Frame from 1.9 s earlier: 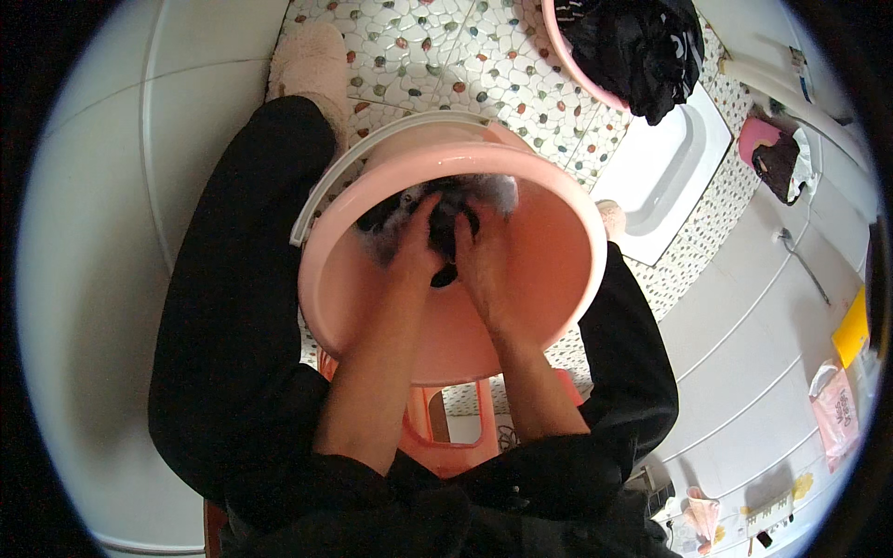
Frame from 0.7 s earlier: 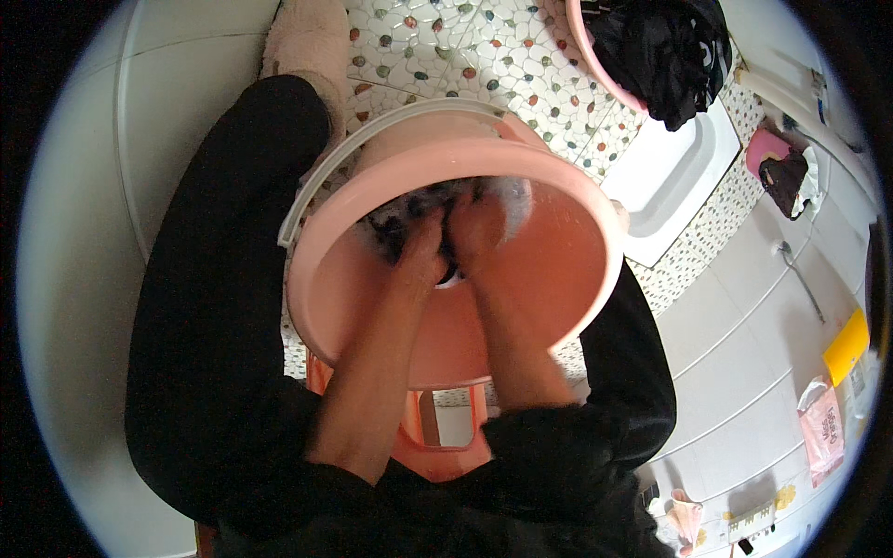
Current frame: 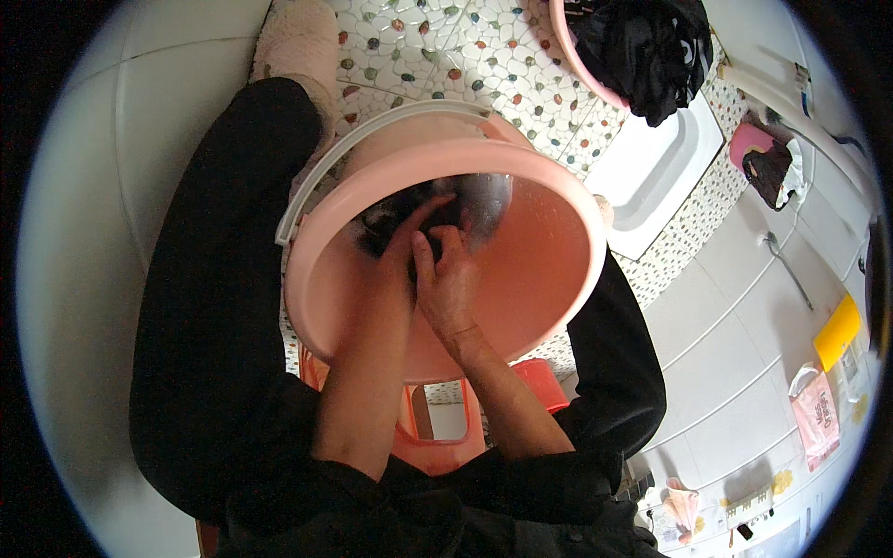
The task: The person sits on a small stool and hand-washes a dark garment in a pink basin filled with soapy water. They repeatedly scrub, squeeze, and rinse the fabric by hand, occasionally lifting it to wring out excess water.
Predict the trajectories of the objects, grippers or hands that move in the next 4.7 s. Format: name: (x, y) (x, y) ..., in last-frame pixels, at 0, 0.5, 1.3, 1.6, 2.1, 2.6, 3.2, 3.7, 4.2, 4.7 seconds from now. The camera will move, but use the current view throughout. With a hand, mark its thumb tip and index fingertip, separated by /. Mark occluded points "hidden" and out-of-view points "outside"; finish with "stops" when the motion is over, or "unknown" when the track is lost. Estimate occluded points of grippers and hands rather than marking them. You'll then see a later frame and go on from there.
wet dark garment: (423, 220) (406, 220) (426, 208) (420, 198) (431, 207) (432, 211) (431, 211) (422, 211) (411, 201) (421, 204)
left hand: (430, 198)/(447, 195) (418, 202)/(434, 198) (440, 185)/(444, 183) (446, 199)/(442, 198) (451, 202)/(473, 207) (441, 184)/(445, 185) (429, 188)/(441, 184) (420, 185)/(428, 181) (439, 185)/(446, 186) (460, 189)/(462, 197)
right hand: (421, 238)/(432, 236) (434, 209)/(433, 214) (480, 169)/(486, 174) (460, 192)/(474, 188) (418, 267)/(429, 257) (468, 178)/(469, 178) (463, 181)/(468, 173) (452, 186)/(448, 184) (457, 183)/(471, 164) (427, 274)/(436, 247)

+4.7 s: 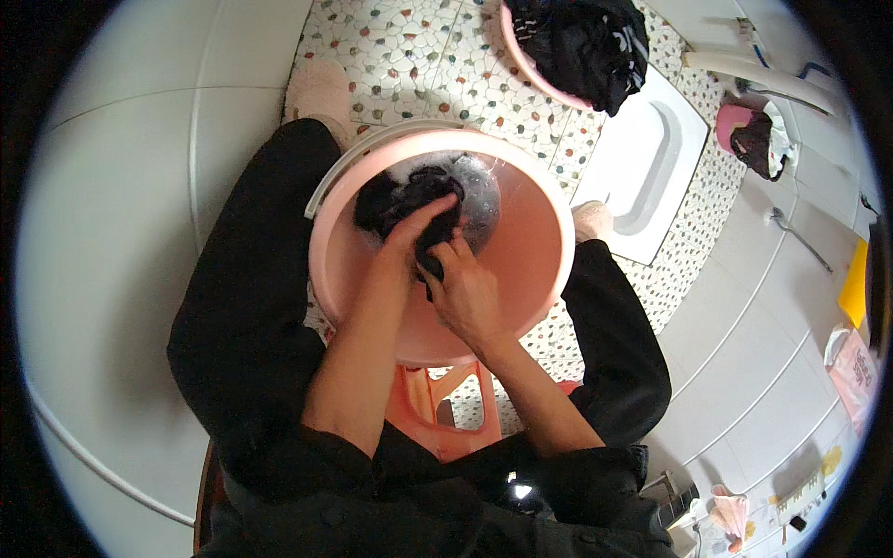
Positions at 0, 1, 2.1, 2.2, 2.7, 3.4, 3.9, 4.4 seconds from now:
wet dark garment: (421, 212) (417, 226) (445, 228) (429, 230) (435, 231) (427, 227) (441, 232) (418, 211)
left hand: (454, 199)/(459, 208) (424, 207)/(432, 203) (441, 210)/(452, 210) (417, 208)/(432, 204) (426, 210)/(441, 210) (442, 211)/(454, 210) (443, 207)/(454, 207) (479, 253)/(458, 220)
right hand: (429, 267)/(436, 244) (414, 230)/(424, 225) (472, 199)/(473, 198) (444, 206)/(446, 202) (444, 196)/(446, 192) (458, 202)/(459, 205) (461, 196)/(465, 199) (443, 214)/(467, 193)

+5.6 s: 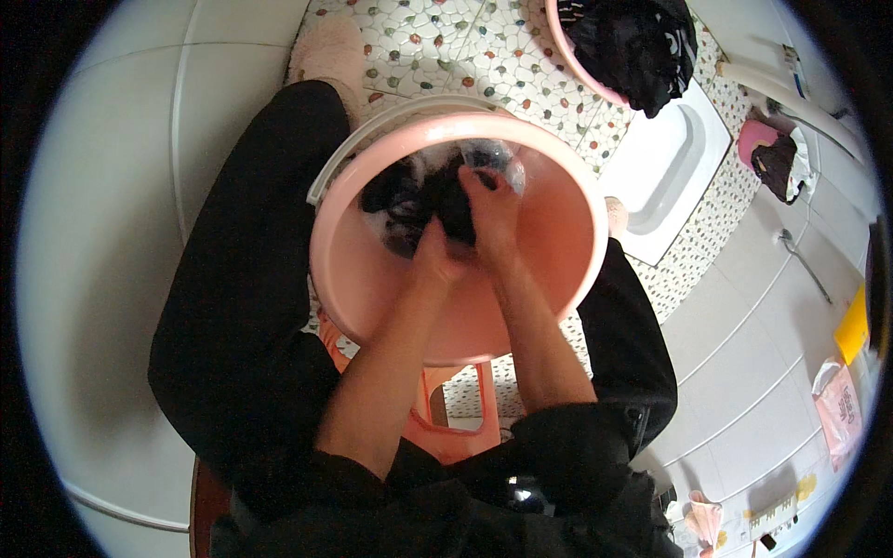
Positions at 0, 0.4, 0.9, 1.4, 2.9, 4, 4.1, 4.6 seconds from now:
wet dark garment: (435, 201) (438, 208) (421, 209) (428, 210) (449, 212) (450, 217) stops
left hand: (445, 205)/(471, 203) (454, 205)/(464, 202) (442, 202)/(457, 201) (445, 210)/(458, 209) (444, 199)/(455, 193) (453, 200)/(466, 199) stops
right hand: (465, 169)/(473, 168) (471, 176)/(480, 179) (434, 213)/(444, 210) (449, 215)/(455, 216) (487, 163)/(495, 158) (479, 179)/(482, 184) (474, 187)/(479, 188) (472, 188)/(479, 190)

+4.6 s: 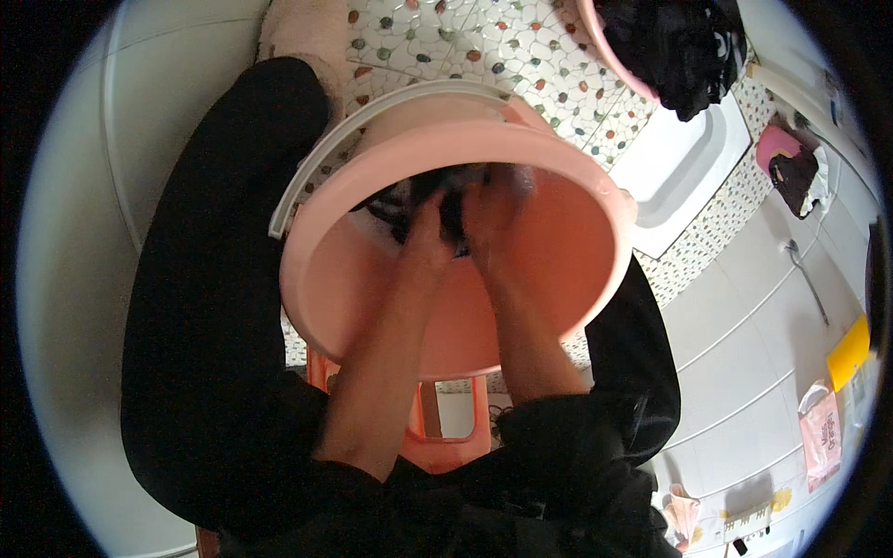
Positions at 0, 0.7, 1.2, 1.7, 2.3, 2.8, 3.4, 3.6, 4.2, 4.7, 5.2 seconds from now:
wet dark garment: (441, 206) (418, 201) (421, 199) (407, 193) (412, 186) (445, 224) (424, 181) (411, 190) (407, 190) (428, 186) (441, 210)
left hand: (438, 184)/(451, 182) (428, 193)/(439, 187) (424, 188)/(439, 181) (407, 189)/(433, 178) (483, 219)/(465, 193) (471, 198)/(476, 204) (416, 173)/(426, 175) (413, 163)/(436, 165) (420, 177)/(429, 176) (434, 228)/(424, 201) (455, 292)/(451, 255)
right hand: (464, 175)/(472, 175) (437, 206)/(441, 196) (416, 212)/(424, 205) (421, 203)/(428, 201) (457, 186)/(467, 167) (439, 308)/(456, 264) (471, 157)/(470, 168) (443, 167)/(458, 167) (453, 151)/(460, 160) (457, 214)/(476, 199) (463, 206)/(478, 173)

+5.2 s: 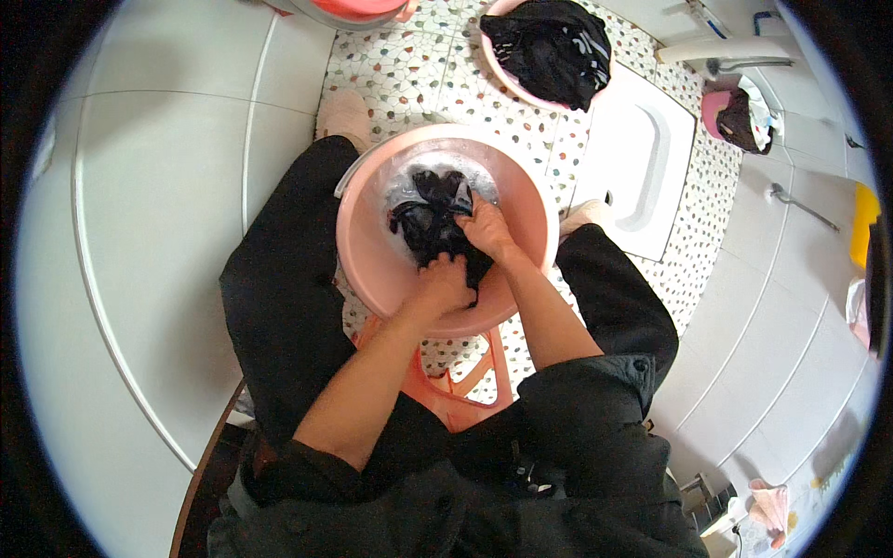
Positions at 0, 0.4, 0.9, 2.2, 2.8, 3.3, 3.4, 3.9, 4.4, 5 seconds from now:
wet dark garment: (438, 229) (456, 241) (470, 265) (476, 315) (448, 309) (461, 284) (466, 285) (459, 304) outside hidden
left hand: (459, 289)/(453, 265) (444, 241)/(437, 203) (461, 293)/(488, 275) (469, 428)/(434, 449) (451, 438)/(405, 457) (320, 270)/(277, 265) (316, 253)/(273, 252) (295, 228)/(264, 198) unknown
right hand: (451, 222)/(459, 200) (471, 268)/(473, 241) (459, 284)/(498, 224) (480, 253)/(521, 207) (462, 253)/(469, 228) (585, 260)/(590, 260) (601, 257)/(606, 258) (582, 281)/(572, 269) (748, 497)/(756, 489) unknown

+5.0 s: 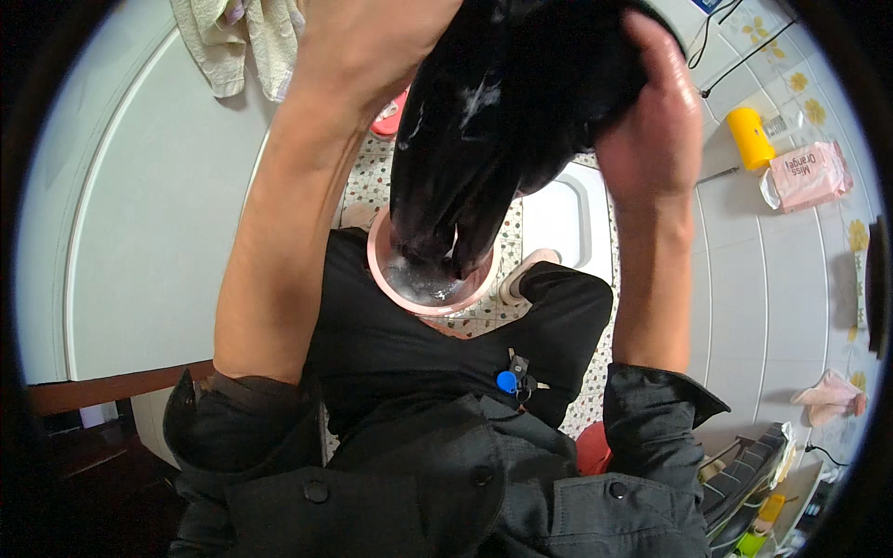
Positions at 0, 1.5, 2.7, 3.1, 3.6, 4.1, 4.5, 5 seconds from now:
wet dark garment: (486, 112) (432, 256) (423, 270) (426, 250) (442, 291) (433, 290) (442, 288) (449, 287)
left hand: outside (431, 279)/(412, 244) (435, 257)/(436, 270) (412, 241)/(431, 250) (425, 264)/(436, 274) (427, 293)/(441, 292) (424, 275)/(437, 276) (429, 274)/(440, 279)
right hand: (642, 27)/(599, 4) (453, 246)/(458, 242) (440, 253)/(451, 243) (421, 256)/(427, 250) (443, 254)/(446, 250) (420, 277)/(426, 268) (440, 260)/(445, 255) (432, 247)/(437, 244)

